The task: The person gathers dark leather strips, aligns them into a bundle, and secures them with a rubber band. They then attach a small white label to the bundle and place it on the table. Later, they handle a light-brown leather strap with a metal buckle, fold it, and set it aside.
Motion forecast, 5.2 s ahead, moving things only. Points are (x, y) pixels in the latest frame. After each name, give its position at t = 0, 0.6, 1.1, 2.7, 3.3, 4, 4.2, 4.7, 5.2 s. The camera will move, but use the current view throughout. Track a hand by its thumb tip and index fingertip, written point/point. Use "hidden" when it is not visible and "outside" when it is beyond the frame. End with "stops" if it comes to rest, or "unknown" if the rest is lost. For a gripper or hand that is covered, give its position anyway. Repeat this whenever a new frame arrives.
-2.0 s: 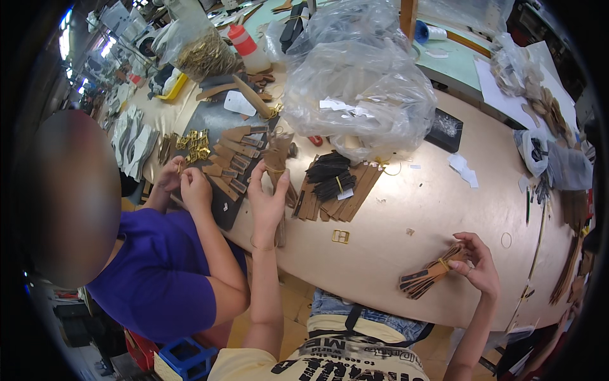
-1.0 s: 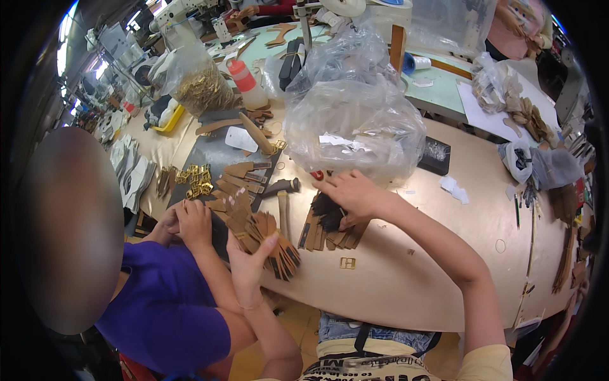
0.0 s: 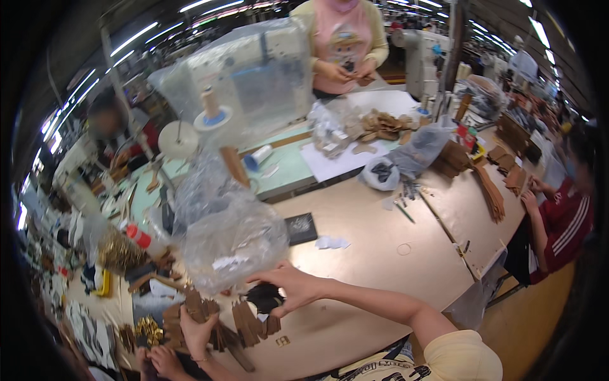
bundle of brown leather straps with white stickers: (197, 310) (217, 280) hidden (269, 299) stops
bundle of brown leather straps with dark patches: (217, 331) hidden hidden (232, 296) stops
bundle of black strips: (264, 297) (410, 258) stops
light-brown strap with gold buckle: hidden hidden hidden (352, 199) (362, 207) (366, 209) (371, 215) (370, 235) (379, 247)
left hand: (216, 316)/(194, 304) (225, 297)/(209, 285) (272, 262)/(256, 248) (326, 208)/(321, 188) (347, 218)/(345, 202) (351, 222)/(342, 202) (362, 230)/(353, 209) (352, 239)/(353, 225) (354, 241)/(361, 236)
right hand: (278, 313)/(248, 278) (407, 271)/(411, 247) (391, 205)/(390, 190) (362, 199)/(366, 190) (373, 220)/(378, 207) (383, 221)/(378, 210) (385, 226)/(381, 214) (383, 241)/(389, 228) (389, 243)/(394, 235)

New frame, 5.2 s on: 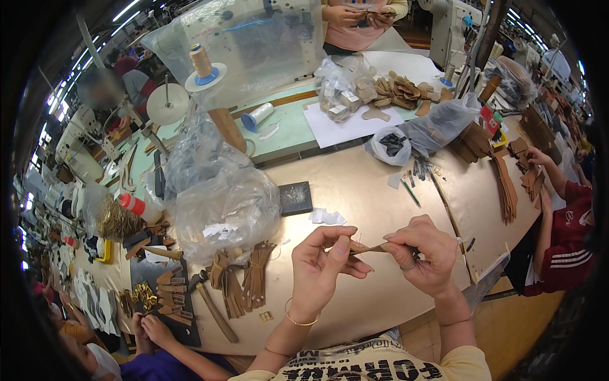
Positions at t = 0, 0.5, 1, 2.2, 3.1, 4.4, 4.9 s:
light-brown strap with gold buckle: (369, 249) (368, 255) (362, 228) (368, 253) (344, 296) (361, 275) (375, 262)
left hand: (341, 238)/(352, 230) (341, 239)/(356, 236) (338, 237)/(355, 238) (357, 270)/(344, 248) (331, 309)/(316, 293) (347, 287)/(337, 246) (354, 273)/(345, 263)
right hand: (382, 246)/(389, 239) (383, 247)/(387, 240) (370, 257)/(382, 242) (390, 257)/(386, 221) (361, 291)/(363, 281) (359, 279)/(366, 269) (370, 266)/(376, 253)

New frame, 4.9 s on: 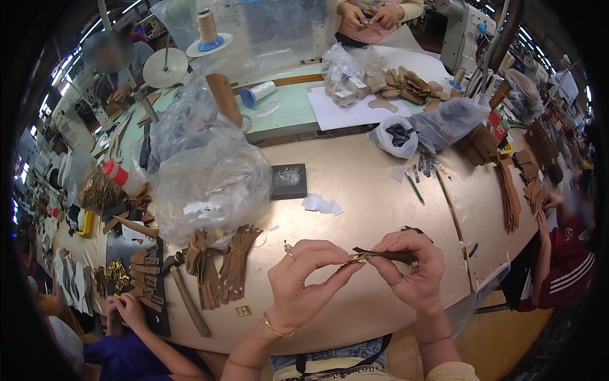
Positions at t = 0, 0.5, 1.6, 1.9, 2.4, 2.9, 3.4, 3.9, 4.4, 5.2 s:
light-brown strap with gold buckle: (379, 255) (381, 246) (368, 275) (366, 285) (372, 283) (358, 192) (364, 191) (361, 189) (378, 191) (341, 208)
left hand: (353, 267)/(344, 253) (355, 264)/(348, 254) (332, 285)/(339, 295) (332, 284)/(339, 292) (331, 277)/(340, 282) (343, 203)/(340, 197) (352, 206)/(349, 199) (347, 208)/(345, 200) (372, 210)/(368, 201) (352, 222)/(338, 202)
right hand: (373, 260)/(382, 244) (372, 257)/(370, 243) (368, 284)/(363, 282) (372, 291)/(360, 302) (372, 289)/(362, 287) (383, 168)/(381, 155) (371, 38)/(374, 47) (374, 54)/(383, 53) (383, 149)/(381, 144) (250, 280)/(247, 269)

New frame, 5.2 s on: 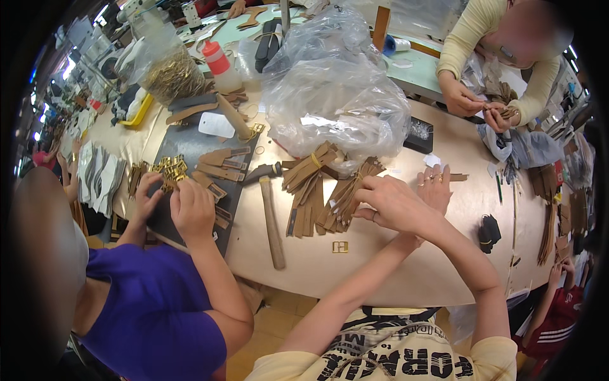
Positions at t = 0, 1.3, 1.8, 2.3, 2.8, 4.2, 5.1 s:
light-brown strap with dark patch: hidden hidden hidden (258, 220) (259, 211) (461, 218) (461, 218)
single black strip: hidden hidden hidden hidden hidden (503, 229) (441, 250)
left hand: (448, 194)/(444, 172) (267, 243)/(269, 231) (252, 235)/(256, 223) (252, 232)/(249, 219) (246, 228)/(243, 220) (479, 233)/(483, 228) (423, 240)/(430, 227)
right hand: (361, 216)/(362, 203) (434, 235)/(433, 232) (436, 232)/(435, 228) (439, 235)/(437, 229) (424, 233)/(421, 218) (498, 237)/(497, 238) (442, 259)/(444, 253)

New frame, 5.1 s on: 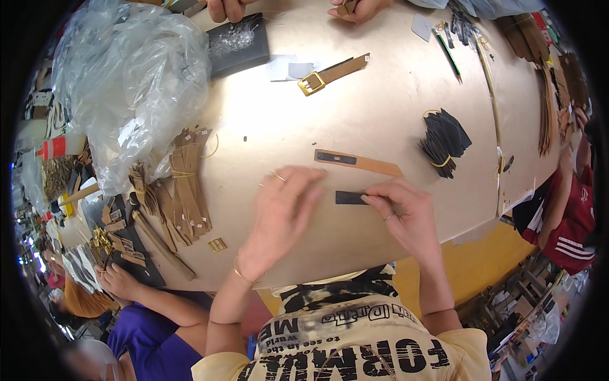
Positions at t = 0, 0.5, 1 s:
light-brown strap with dark patch: (358, 162) (353, 168) (357, 219)
left hand: (319, 194)/(322, 171) (322, 172)/(322, 164) (319, 229)/(322, 230)
right hand: (367, 204)/(368, 194) (371, 173)/(373, 154) (379, 246)/(384, 184)

